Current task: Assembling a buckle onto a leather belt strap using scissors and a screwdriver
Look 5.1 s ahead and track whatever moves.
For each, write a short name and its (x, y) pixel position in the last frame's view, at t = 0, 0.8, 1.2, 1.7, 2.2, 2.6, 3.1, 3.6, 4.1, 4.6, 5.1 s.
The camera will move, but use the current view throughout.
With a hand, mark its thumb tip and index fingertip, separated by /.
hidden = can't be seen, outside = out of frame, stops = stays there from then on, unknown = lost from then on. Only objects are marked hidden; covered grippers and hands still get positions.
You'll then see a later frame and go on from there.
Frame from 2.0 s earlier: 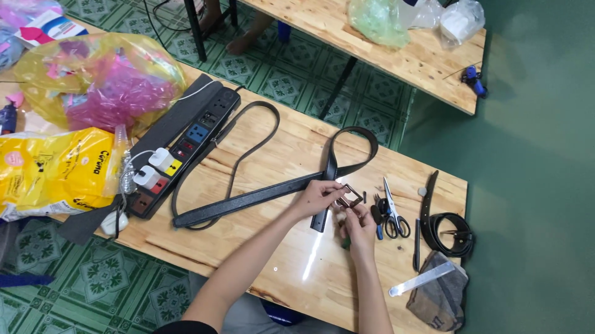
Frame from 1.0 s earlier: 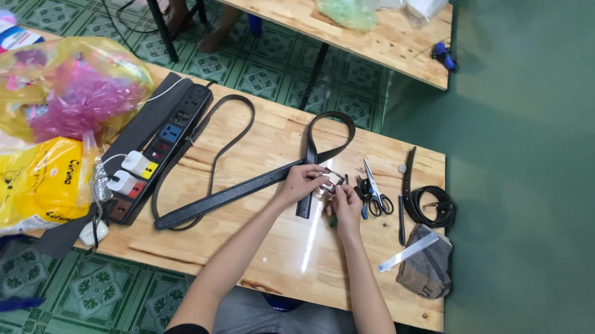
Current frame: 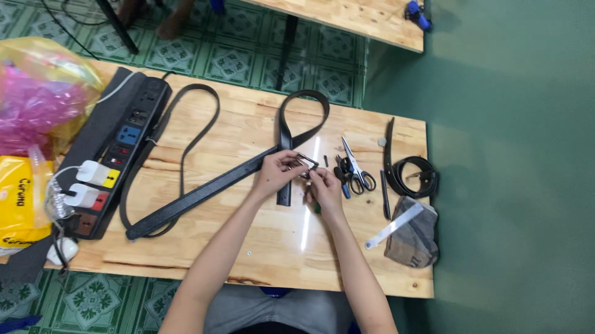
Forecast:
metal belt buckle: (306, 166) (304, 163) (304, 164) (304, 163) (306, 163) (306, 163) (306, 163) (306, 163) (306, 163) (307, 163) (302, 155)
right hand: (312, 173)/(308, 174) (308, 176)/(309, 169) (308, 177)/(309, 169) (307, 178)/(315, 159) (306, 179)/(316, 162) (307, 180)/(316, 162) (307, 181)/(316, 161) (306, 182)/(315, 161) (304, 183)/(315, 160) (308, 183)/(316, 161) (305, 184)/(319, 156)

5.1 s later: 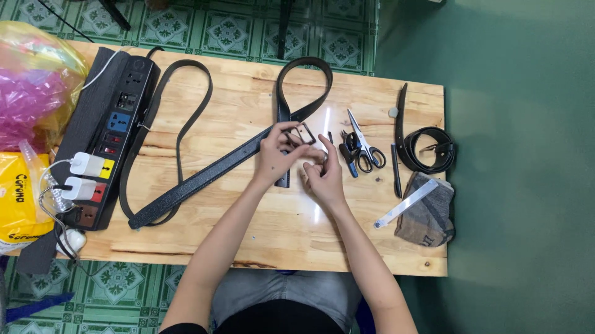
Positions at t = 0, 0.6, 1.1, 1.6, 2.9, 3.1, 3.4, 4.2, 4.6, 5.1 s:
black leather buckle tab: (348, 147) (348, 147) (348, 147) (346, 146) (330, 142) (330, 140) (330, 143) (329, 144) (330, 143) (315, 150)
right hand: (306, 166)/(321, 134) (314, 161)/(317, 139) (348, 157)/(341, 148) (346, 155)/(347, 145) (333, 150)/(331, 141) (335, 148)/(332, 138) (333, 148)/(331, 138) (336, 148)/(332, 143) (341, 146)/(336, 140) (327, 155)/(331, 144)

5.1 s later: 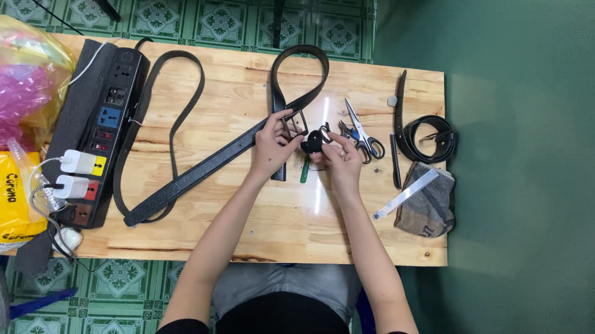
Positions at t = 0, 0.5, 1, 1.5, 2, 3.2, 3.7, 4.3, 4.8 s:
metal belt buckle: (295, 124) (295, 125) (296, 125) (296, 125) (295, 125) (297, 125) (297, 125) (290, 134) (291, 140)
black leather buckle tab: (312, 142) (314, 140) (317, 144) (344, 159) (348, 174) (317, 143) (317, 150) (322, 147) (322, 143)
left hand: (299, 138)/(292, 111) (300, 138)/(293, 111) (300, 138)/(294, 111) (302, 138)/(294, 111) (301, 138)/(293, 112) (303, 137)/(293, 112) (304, 138)/(295, 112) (294, 131)/(292, 127) (292, 135)/(290, 123)
right hand: (325, 147)/(329, 136) (323, 146)/(328, 136) (329, 144)/(330, 133) (341, 161)/(349, 152) (342, 168)/(345, 152) (323, 156)/(326, 153) (325, 149)/(324, 152) (328, 144)/(330, 138) (325, 148)/(331, 134)

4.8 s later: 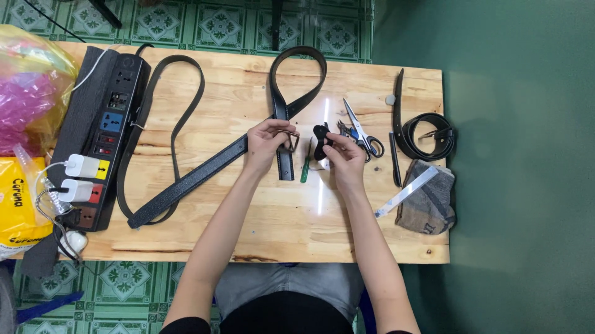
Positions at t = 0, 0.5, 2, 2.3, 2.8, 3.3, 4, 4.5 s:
metal belt buckle: (290, 140) (300, 145) (304, 136) (296, 125) (297, 124) (292, 117) (307, 127) (311, 133)
black leather buckle tab: (321, 142) (323, 141) (325, 131) (323, 136) (315, 142) (318, 138) (312, 132) (309, 135)
left hand: (291, 135)/(289, 123) (300, 137)/(303, 129) (298, 131)/(307, 128) (290, 126)/(294, 126) (294, 131)/(297, 131) (290, 126)/(289, 122) (301, 136)/(304, 134) (302, 135)/(305, 135)
right hand: (323, 147)/(329, 133) (326, 144)/(332, 130) (322, 146)/(337, 124) (317, 148)/(335, 125) (311, 150)/(319, 141) (311, 148)/(313, 145) stops

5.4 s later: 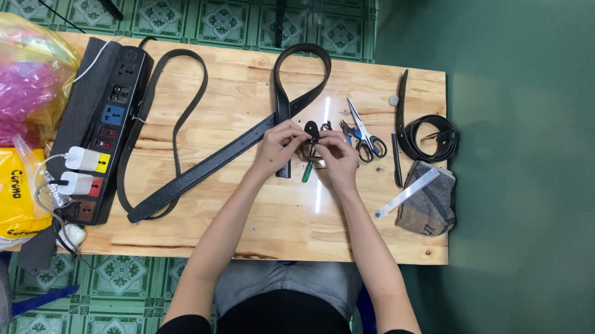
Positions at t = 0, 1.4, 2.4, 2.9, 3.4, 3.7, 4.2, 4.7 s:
black leather buckle tab: (311, 131) (310, 134) (303, 139) (302, 139) (302, 138) (310, 145) stops
right hand: (314, 145)/(319, 141) (316, 144)/(325, 135) (310, 147)/(318, 139) (309, 147)/(315, 139) (310, 147)/(315, 139) (299, 150)/(312, 132) (311, 143)/(317, 132) (308, 145)/(317, 130)

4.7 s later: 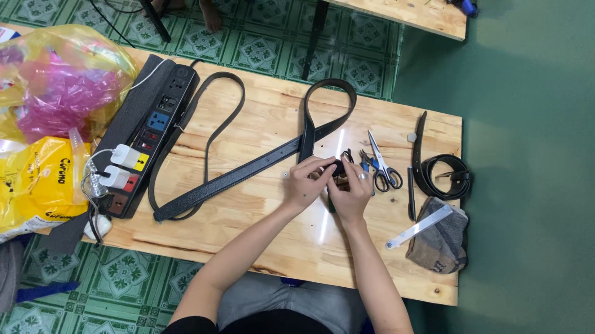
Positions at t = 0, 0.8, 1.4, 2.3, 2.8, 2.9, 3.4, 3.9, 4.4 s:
metal belt buckle: (338, 180) (339, 180) (331, 180) (321, 159) (325, 171) (327, 173) (331, 183) stops
black leather buckle tab: (337, 168) (337, 169) (331, 169) (315, 146) (328, 159) (329, 160) (334, 165) stops
left hand: (334, 165)/(336, 158) (333, 166)/(336, 159) (332, 165)/(334, 156) (312, 148)/(312, 143) (327, 161)/(325, 152) (327, 162)/(326, 154) (333, 169)/(331, 158) (331, 168)/(329, 161) (296, 199)/(287, 178)
right hand: (333, 168)/(343, 156) (332, 168)/(339, 158) (337, 170)/(338, 166) (343, 169)/(342, 166) (332, 173)/(337, 165) (331, 173)/(338, 166) (336, 174)/(339, 172) stops

